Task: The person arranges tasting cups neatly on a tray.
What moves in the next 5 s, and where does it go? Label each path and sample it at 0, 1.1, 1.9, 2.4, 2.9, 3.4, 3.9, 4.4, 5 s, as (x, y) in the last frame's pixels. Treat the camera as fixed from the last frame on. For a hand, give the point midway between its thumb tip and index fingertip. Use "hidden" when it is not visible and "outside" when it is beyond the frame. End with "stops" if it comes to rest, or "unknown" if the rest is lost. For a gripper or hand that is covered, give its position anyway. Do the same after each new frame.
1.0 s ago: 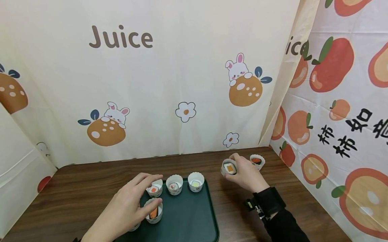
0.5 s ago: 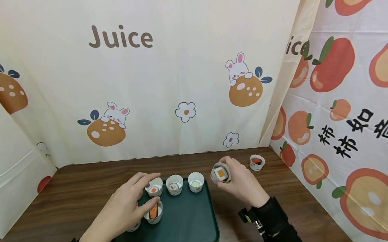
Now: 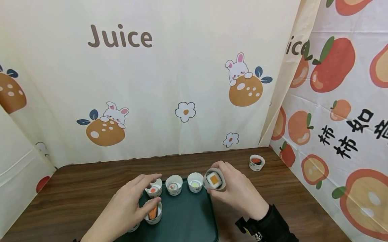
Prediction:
white paper cup with square orange-centered sushi: (214, 179) (199, 195) (191, 204) (188, 206) (183, 205) (176, 206) (174, 206) (174, 207) (178, 210)
left hand: (161, 189) (173, 199) (181, 206) (183, 209) (182, 208) (182, 208) (182, 207) (184, 209) (185, 213)
right hand: (210, 183) (194, 197) (185, 206) (183, 209) (185, 209) (185, 211) (183, 210) (183, 212) (192, 207)

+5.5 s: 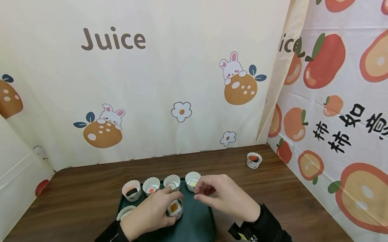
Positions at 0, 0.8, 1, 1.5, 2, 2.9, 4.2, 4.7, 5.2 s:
white paper cup with red roe sushi: (254, 161) (254, 161) (254, 161) (254, 161) (254, 161) (254, 161) (252, 161) (251, 161) (245, 160)
left hand: (179, 212) (181, 212) (181, 211) (181, 210) (175, 200) (156, 197) (156, 199) (156, 199) (159, 196)
right hand: (194, 198) (196, 197) (196, 197) (196, 196) (197, 195) (209, 178) (255, 162) (254, 163) (245, 163)

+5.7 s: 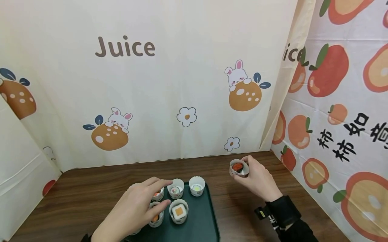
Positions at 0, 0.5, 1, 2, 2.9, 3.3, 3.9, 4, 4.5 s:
white paper cup with red roe sushi: (239, 169) (229, 175) (219, 184) (209, 191) (203, 191) (200, 193) (203, 203) (203, 203) hidden
left hand: (171, 195) (182, 189) (194, 185) (211, 192) (208, 193) (206, 195) (208, 206) (208, 207) unknown
right hand: (239, 171) (227, 177) (215, 186) (208, 195) (208, 196) (209, 199) (218, 195) (218, 195) unknown

